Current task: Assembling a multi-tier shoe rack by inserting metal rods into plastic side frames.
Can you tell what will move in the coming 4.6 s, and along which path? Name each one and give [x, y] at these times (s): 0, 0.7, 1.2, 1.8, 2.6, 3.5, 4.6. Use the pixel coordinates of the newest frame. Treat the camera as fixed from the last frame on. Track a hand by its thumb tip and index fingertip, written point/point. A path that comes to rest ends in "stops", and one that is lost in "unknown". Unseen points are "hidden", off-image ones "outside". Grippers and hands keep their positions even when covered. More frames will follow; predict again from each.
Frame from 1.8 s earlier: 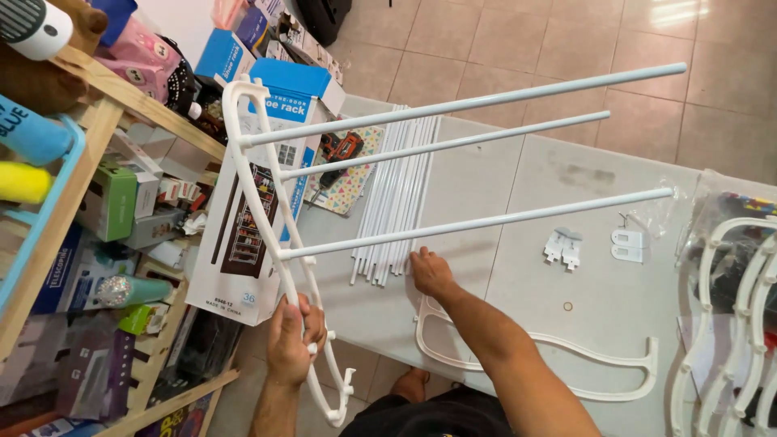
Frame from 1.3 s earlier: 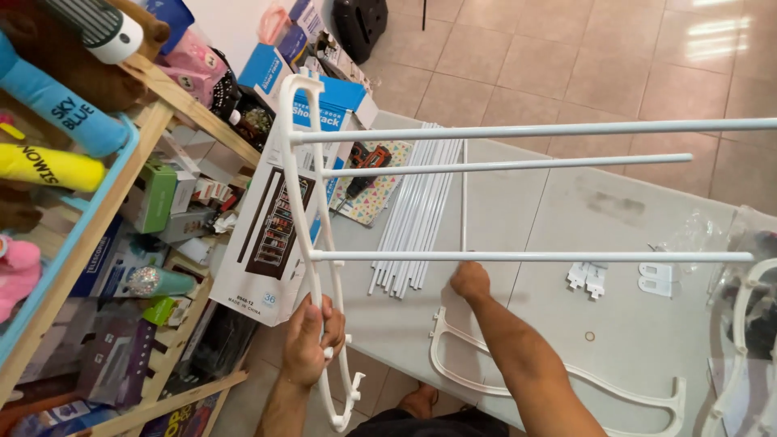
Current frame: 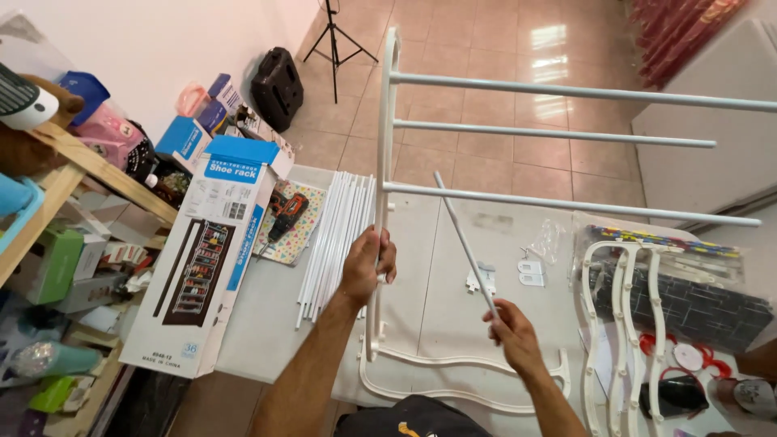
white plastic side frame with rods: [384, 188] [385, 189] [394, 194] [394, 198] [404, 193] [393, 209] [236, 242]
white metal rod: [467, 249] [526, 312] [538, 307] [551, 308] [541, 307] [590, 286] [438, 233]
left hand: [374, 233]/[386, 248] [374, 228]/[383, 245] [383, 232]/[392, 251] [389, 243]/[391, 266] [390, 245]/[399, 264] [387, 236]/[401, 253] [275, 289]/[298, 306]
right hand: [495, 320]/[488, 305] [547, 322]/[548, 316] [552, 313]/[557, 309] [528, 310]/[544, 313] [510, 296]/[522, 315] [506, 293]/[522, 290] [463, 269]/[483, 271]

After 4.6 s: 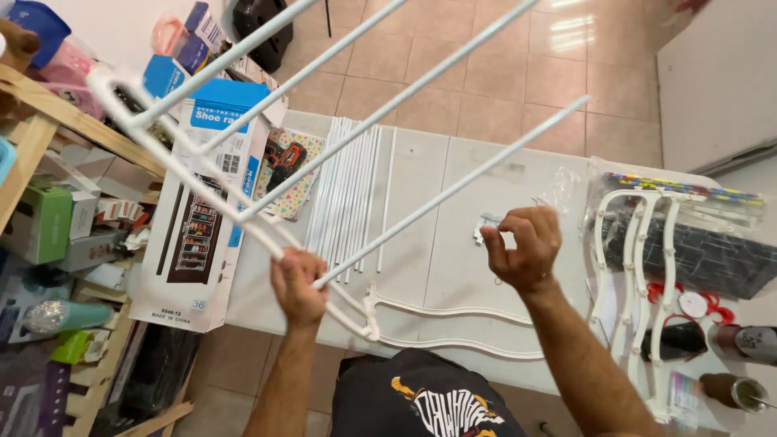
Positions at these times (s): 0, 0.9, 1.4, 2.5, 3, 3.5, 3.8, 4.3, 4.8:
white plastic side frame with rods: [231, 206] [128, 217] [318, 170] [417, 227] [403, 238] [400, 230] stops
white metal rod: [452, 191] [334, 234] [487, 228] [576, 231] [527, 240] [504, 242] [504, 234] [507, 228] [513, 223]
white metal rod: [387, 200] [435, 211] [772, 330] [418, 189] [463, 175] [541, 291] [538, 313] [531, 307] [549, 308]
left hand: [278, 256]/[304, 271] [184, 275]/[202, 290] [325, 198]/[341, 222] [421, 273]/[420, 268] [398, 267]/[409, 269] [401, 256]/[408, 262] [404, 251]/[408, 258] [399, 245]/[407, 249] [410, 242]/[421, 246]
right hand: [479, 230]/[501, 232] [430, 268]/[432, 267] [639, 300]/[623, 298] [506, 228]/[510, 228] [507, 253]/[511, 250] [585, 326]/[576, 315] [564, 325]/[562, 326] [554, 321]/[553, 319] [570, 323]/[570, 326]

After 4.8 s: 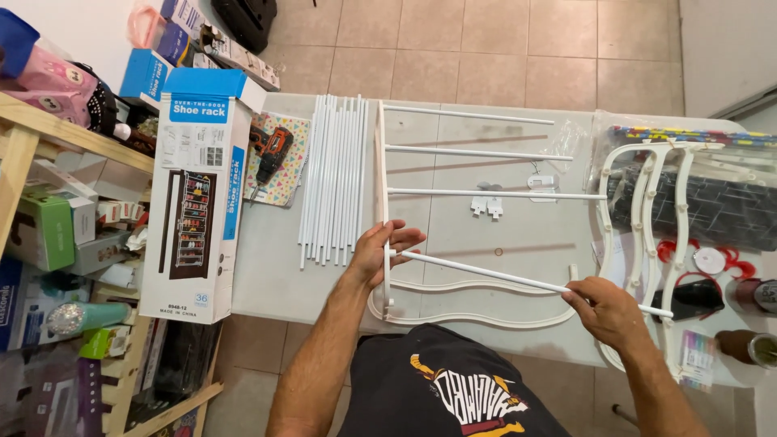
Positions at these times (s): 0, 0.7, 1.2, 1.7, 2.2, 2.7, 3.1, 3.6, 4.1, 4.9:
white plastic side frame with rods: [382, 206] [384, 206] [379, 183] [371, 161] [359, 149] [350, 145] [339, 139] [348, 150] [347, 158] [433, 75]
white metal rod: [498, 194] [494, 201] [501, 195] [508, 180] [529, 162] [541, 151] [558, 135] [553, 161] [545, 166] hidden
white metal rod: [534, 283] [521, 272] [517, 260] [517, 259] [537, 252] [543, 251] [558, 248] [557, 261] [556, 257] [440, 134]
left hand: [390, 223]/[403, 226] [393, 226]/[397, 230] [379, 221]/[393, 228] [368, 216]/[375, 228] [362, 219]/[379, 236] [357, 224]/[386, 249] [352, 226]/[366, 238] [355, 241]/[378, 249] [360, 251]/[371, 259] [462, 226]/[445, 219]
right hand: [565, 293]/[567, 296] [550, 276]/[547, 275] [539, 259]/[544, 262] [538, 265]/[545, 256] [551, 257]/[565, 258] [546, 262]/[565, 253] [559, 252]/[576, 251] [559, 258]/[576, 270] [555, 254]/[570, 268] [484, 119]/[473, 64]

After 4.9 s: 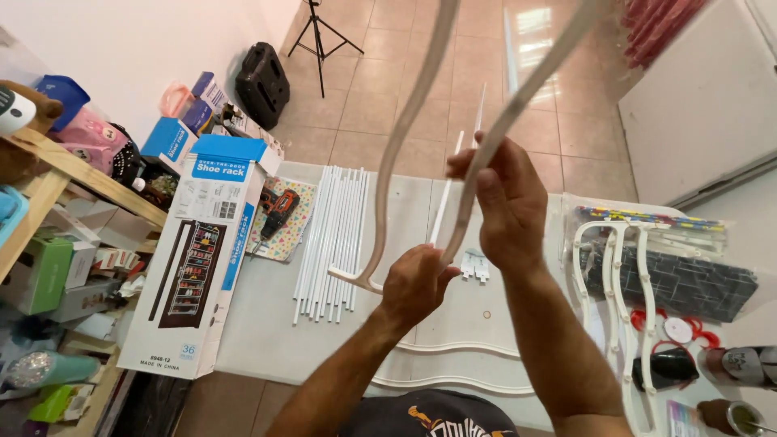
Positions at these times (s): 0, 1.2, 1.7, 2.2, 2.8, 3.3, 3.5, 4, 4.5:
white plastic side frame with rods: [443, 146] [532, 198] [457, 218] [242, 290] [157, 399] [153, 372] [163, 346] [320, 253] [309, 227]
white metal rod: hidden [434, 87] [406, 93] [355, 131] [204, 228] [197, 212] [240, 199] [405, 154] [441, 145]
white metal rod: [447, 188] [357, 130] [310, 89] [225, 127] [76, 228] [74, 207] [130, 196] [371, 110] [463, 77]
white metal rod: hidden hidden hidden hidden [364, 234] [383, 227] [418, 232] [698, 247] [530, 230]
left hand: [461, 270]/[446, 264] [426, 309]/[419, 277] [321, 235]/[344, 237] [143, 253]/[186, 251] outside/[33, 413] outside/[24, 382] [33, 337]/[84, 335] [285, 191]/[287, 194] [272, 148]/[288, 170]
right hand: [485, 171]/[476, 137] [601, 192]/[548, 206] [500, 211]/[490, 226] [406, 395]/[404, 396] [367, 310]/[361, 299] [391, 296]/[391, 285] [404, 283]/[407, 284] [652, 318]/[641, 327] [696, 249]/[688, 226]

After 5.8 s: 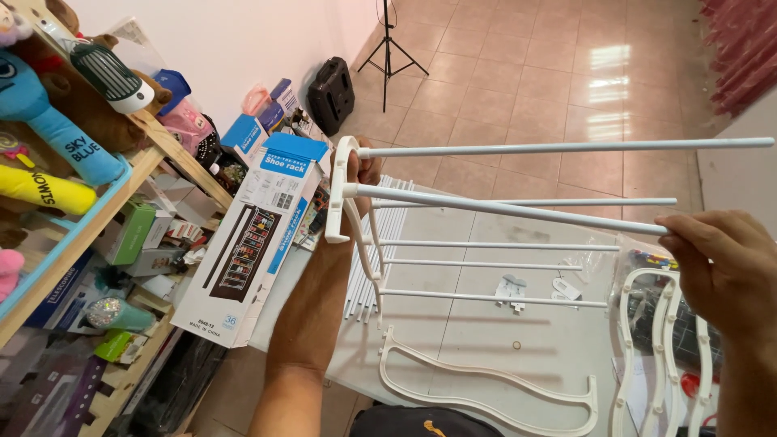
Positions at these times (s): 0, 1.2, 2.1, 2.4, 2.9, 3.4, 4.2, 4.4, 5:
white plastic side frame with rods: [358, 218] [341, 223] [343, 246] [367, 251] [400, 242] [431, 245] [440, 252] [436, 261] [440, 272]
white metal rod: [524, 203] [532, 263] [509, 248] [535, 249] [541, 225] [563, 232] [572, 238] stops
white metal rod: [568, 147] [544, 211] [553, 213] [567, 203] [620, 174] [611, 193] [620, 210] [594, 214] [612, 214]
white metal rod: [534, 214] [529, 222] [542, 257] [554, 263] [630, 228] [657, 230] [655, 260] [649, 262] [624, 262]
left hand: [355, 151]/[367, 170] [328, 146]/[369, 164] [359, 184]/[361, 196] [371, 189]/[373, 200] [411, 158]/[407, 170] [457, 167]/[444, 179] [467, 190]/[455, 201] [468, 201]/[455, 210] [466, 212]/[454, 220]
right hand: [665, 231]/[663, 219] [678, 239]/[673, 223] [664, 276]/[666, 247] [681, 280]/[674, 261] [670, 236]/[664, 222] [558, 224]/[551, 213] [569, 248]/[569, 257] [555, 251]/[565, 259] [526, 264]/[539, 262]

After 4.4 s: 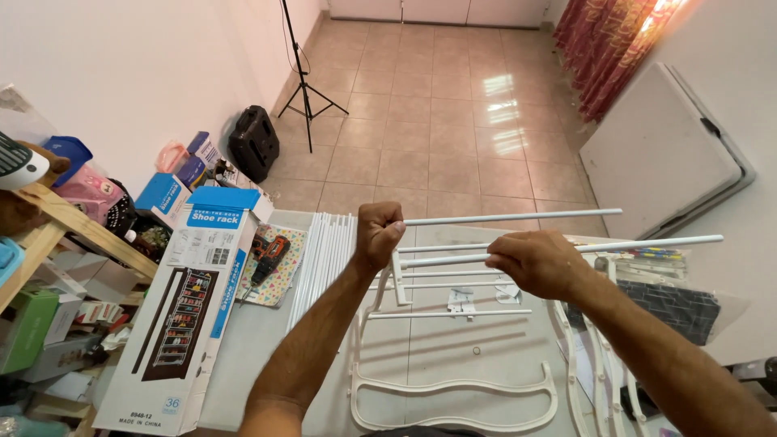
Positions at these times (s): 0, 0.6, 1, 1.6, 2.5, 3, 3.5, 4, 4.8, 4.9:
white plastic side frame with rods: [386, 285] [392, 295] [394, 301] [387, 302] [382, 304] [382, 306] [385, 305] [385, 306] [379, 280] [379, 273]
white metal rod: [498, 245] [495, 241] [498, 242] [494, 264] [485, 267] [487, 269] [488, 262] [489, 267] [438, 259] [435, 256]
white metal rod: [510, 217] [523, 215] [523, 221] [505, 238] [510, 244] [511, 245] [513, 239] [511, 244] [487, 233] [481, 231]
white metal rod: [561, 250] [542, 254] [533, 268] [527, 269] [527, 266] [522, 280] [530, 272] [530, 270] [511, 256] [508, 253]
left hand: [404, 225]/[395, 234] [405, 234]/[396, 244] [405, 245]/[395, 254] [397, 239]/[397, 251] [403, 262]/[394, 268] [405, 266]/[397, 271] [406, 262]/[396, 267] [405, 263]/[397, 269] [325, 354]/[330, 352] [327, 357]/[329, 359]
right hand: [487, 255]/[497, 260] [465, 271]/[476, 268] [467, 273]/[482, 282] [443, 277]/[450, 277] [436, 272]/[443, 273] [433, 273]/[446, 286] [449, 274]/[454, 274] [441, 268]/[452, 278] [455, 265]/[454, 254] [453, 263]/[455, 250]

